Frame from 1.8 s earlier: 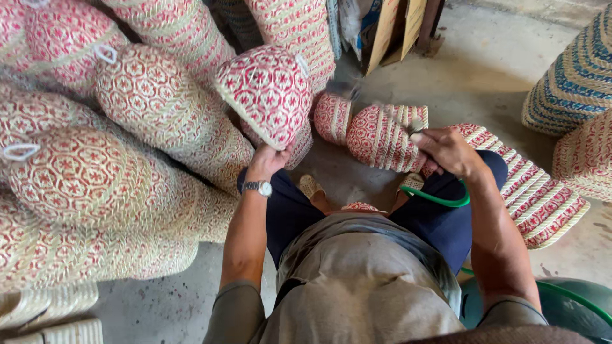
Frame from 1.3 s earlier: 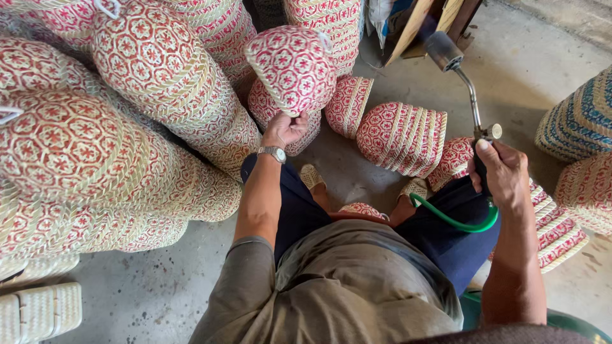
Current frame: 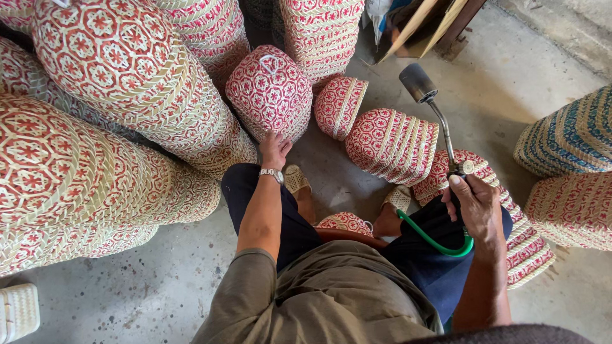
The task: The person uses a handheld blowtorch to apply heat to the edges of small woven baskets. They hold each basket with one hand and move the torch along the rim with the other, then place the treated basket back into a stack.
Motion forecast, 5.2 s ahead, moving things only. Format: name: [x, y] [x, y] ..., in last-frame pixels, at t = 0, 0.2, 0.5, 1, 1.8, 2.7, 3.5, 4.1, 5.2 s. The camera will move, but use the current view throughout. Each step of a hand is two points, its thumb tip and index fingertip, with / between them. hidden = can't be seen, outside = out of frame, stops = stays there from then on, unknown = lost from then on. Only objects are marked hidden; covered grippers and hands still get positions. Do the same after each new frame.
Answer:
gas blowtorch with green hose: [447, 139] [451, 136] [462, 126] [467, 112] [459, 102] [453, 105] [471, 104] [412, 132] [447, 163]
small red patterned woven basket: [338, 106] [338, 106] [338, 106] [338, 106] [324, 111] [334, 120] [351, 113] [358, 179] [326, 157]
small red patterned woven basket: hidden hidden hidden hidden hidden hidden [360, 127] [375, 195] [372, 226]
left hand: [271, 129]/[275, 132] [272, 121]/[244, 116] [276, 112]/[241, 98] [353, 174]/[348, 155] [342, 127]/[333, 109] [358, 125]/[357, 118] [351, 91]/[358, 74] [389, 160]/[384, 166] [309, 147]/[320, 149]
right hand: [454, 176]/[446, 191] [455, 175]/[447, 183] [456, 169]/[451, 175] [447, 142]/[448, 150] [440, 134]/[443, 143] [436, 136]/[440, 146] [447, 134]/[447, 143] [395, 163]/[408, 172] [433, 191]/[429, 203]

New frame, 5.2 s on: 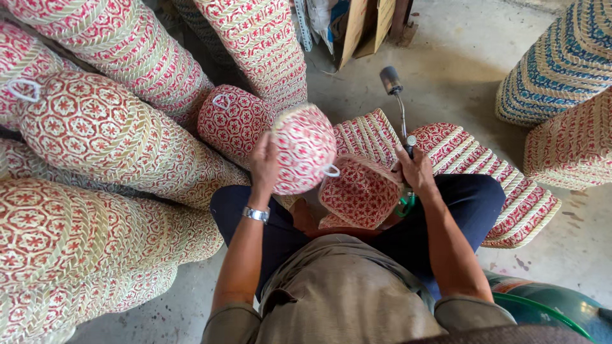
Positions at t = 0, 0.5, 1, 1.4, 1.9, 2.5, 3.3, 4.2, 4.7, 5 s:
gas blowtorch with green hose: [403, 119] [358, 134] [358, 137] [362, 137] [341, 158] [347, 149] [346, 127] [354, 122] [342, 131] [347, 143]
small red patterned woven basket: [300, 149] [255, 130] [237, 120] [226, 103] [223, 88] [228, 93] [251, 119] [249, 119] [258, 106] [236, 95]
left hand: [272, 138]/[284, 139] [199, 113]/[212, 134] [163, 131]/[187, 113] [162, 130]/[177, 102] [182, 130]/[200, 107] [169, 130]/[183, 113] [192, 111]/[213, 129] [195, 116]/[212, 127] [225, 115]/[229, 102] [200, 111]/[208, 97]
right hand: [399, 148]/[401, 160] [383, 163]/[392, 170] [384, 164]/[395, 175] [385, 166]/[394, 176] [369, 184]/[378, 182] [376, 178]/[381, 180] [375, 159]/[386, 162] [382, 153]/[394, 162] [366, 165]/[385, 167] [376, 175]/[388, 175]

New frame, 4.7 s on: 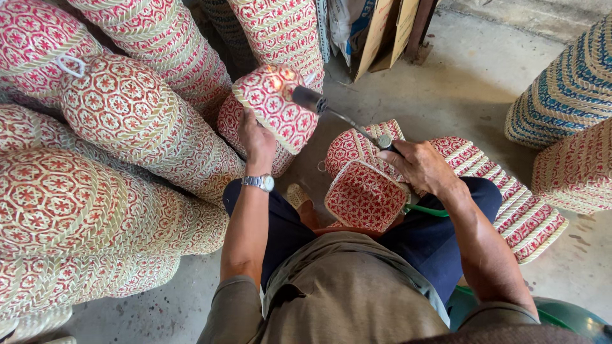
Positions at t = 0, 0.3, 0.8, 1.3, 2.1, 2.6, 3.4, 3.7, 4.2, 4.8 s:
gas blowtorch with green hose: [359, 128] [362, 140] [369, 134] [378, 125] [375, 112] [390, 122] [376, 122] [382, 104] [364, 85] [406, 79]
small red patterned woven basket: [277, 105] [258, 94] [260, 91] [255, 86] [274, 109] [265, 86] [246, 83] [252, 83] [296, 98] [340, 137]
left hand: [247, 111]/[251, 100] [223, 105]/[232, 94] [217, 111]/[226, 99] [206, 100]/[205, 90] [225, 100]/[233, 99] [209, 104]/[218, 90] [278, 123]/[279, 113] [282, 134]/[290, 122] [323, 151]/[331, 138] [361, 150]/[348, 123]
right hand: [379, 160]/[396, 164] [388, 171]/[399, 173] [392, 162]/[405, 169] [404, 154]/[417, 170] [405, 139]/[416, 156] [411, 145]/[420, 161] [400, 147]/[413, 148] [401, 129]/[419, 132] [366, 125]/[384, 127] [396, 122]/[408, 129]

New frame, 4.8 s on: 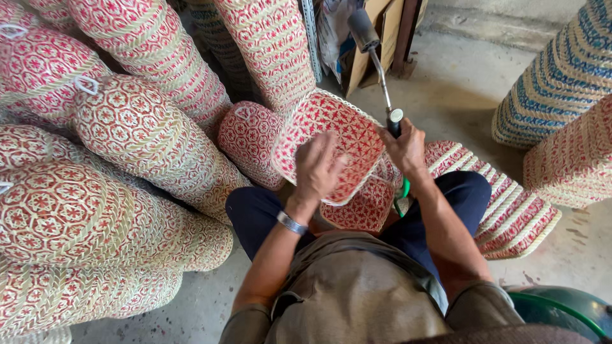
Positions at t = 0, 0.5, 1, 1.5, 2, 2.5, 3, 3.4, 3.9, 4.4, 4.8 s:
gas blowtorch with green hose: [384, 88] [374, 95] [331, 148] [318, 152] [326, 134] [354, 127] [351, 121] [374, 132] [357, 128] [341, 134] [337, 129]
small red patterned woven basket: [327, 145] [339, 171] [319, 124] [303, 126] [306, 131] [305, 131] [299, 133] [285, 135] [293, 123] [295, 113] [289, 111]
left hand: [347, 156]/[332, 131] [298, 151]/[290, 160] [280, 148]/[278, 143] [280, 154]/[273, 143] [283, 162]/[278, 153] [285, 164]/[280, 157] [278, 164]/[271, 156] [256, 159]/[253, 152] [280, 161]/[273, 155] [289, 156]/[275, 146] [286, 155]/[273, 146]
right hand: [380, 128]/[392, 134] [378, 131]/[393, 129] [355, 170]/[368, 170] [343, 176]/[359, 173] [352, 156]/[365, 156] [364, 150]/[383, 156] [367, 146]/[378, 147] [393, 147]/[402, 150] [371, 149]/[385, 151] [353, 157]/[369, 162] [349, 149]/[363, 156]

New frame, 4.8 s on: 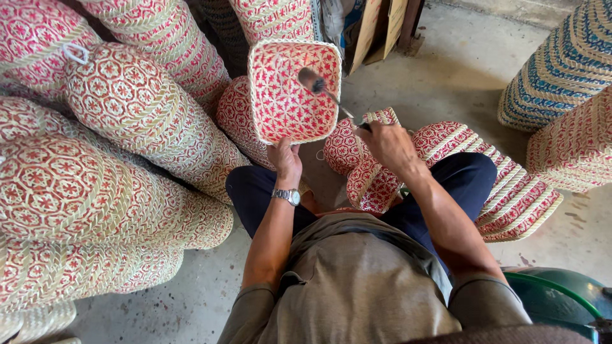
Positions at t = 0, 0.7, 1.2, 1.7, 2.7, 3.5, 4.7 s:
gas blowtorch with green hose: [344, 111] [339, 113] [350, 141] [353, 113] [390, 121] [376, 123] [395, 106]
small red patterned woven basket: [294, 92] [285, 95] [257, 89] [292, 105] [255, 98] [271, 105] [260, 96]
left hand: [290, 137]/[277, 128] [284, 141]/[266, 132] [264, 137]/[243, 128] [281, 147]/[270, 134] [209, 78]/[206, 86] [258, 84]/[250, 67] [204, 120]/[211, 110]
right hand: [356, 132]/[369, 140] [350, 138]/[366, 143] [371, 161]/[383, 159] [365, 138]/[380, 142] [419, 142]/[423, 166] [399, 141]/[409, 164] [416, 119]/[427, 146]

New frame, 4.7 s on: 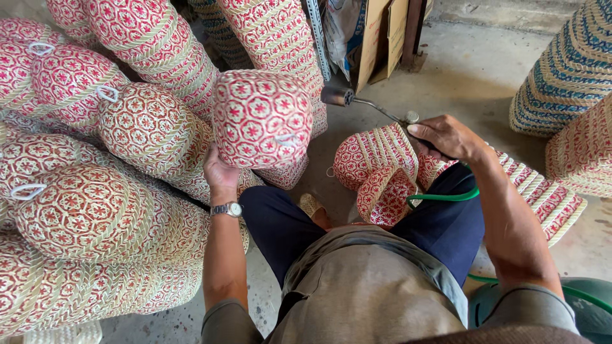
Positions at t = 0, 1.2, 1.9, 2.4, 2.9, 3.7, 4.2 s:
gas blowtorch with green hose: [387, 115] [371, 129] [337, 138] [359, 110] [388, 84] [382, 86] [376, 87]
small red patterned woven basket: [262, 118] [254, 115] [266, 114] [283, 121] [243, 112] [244, 120] [247, 114]
left hand: [211, 143]/[217, 134] [225, 150]/[229, 139] [241, 140]/[244, 133] [245, 135]/[247, 133] [221, 147]/[226, 138] [244, 153]/[248, 151] [256, 120]/[229, 120]
right hand: [408, 125]/[423, 150] [393, 147]/[400, 158] [371, 155]/[378, 160] [389, 130]/[400, 144] [404, 110]/[408, 129] [398, 107]/[400, 122] [391, 108]/[395, 125]

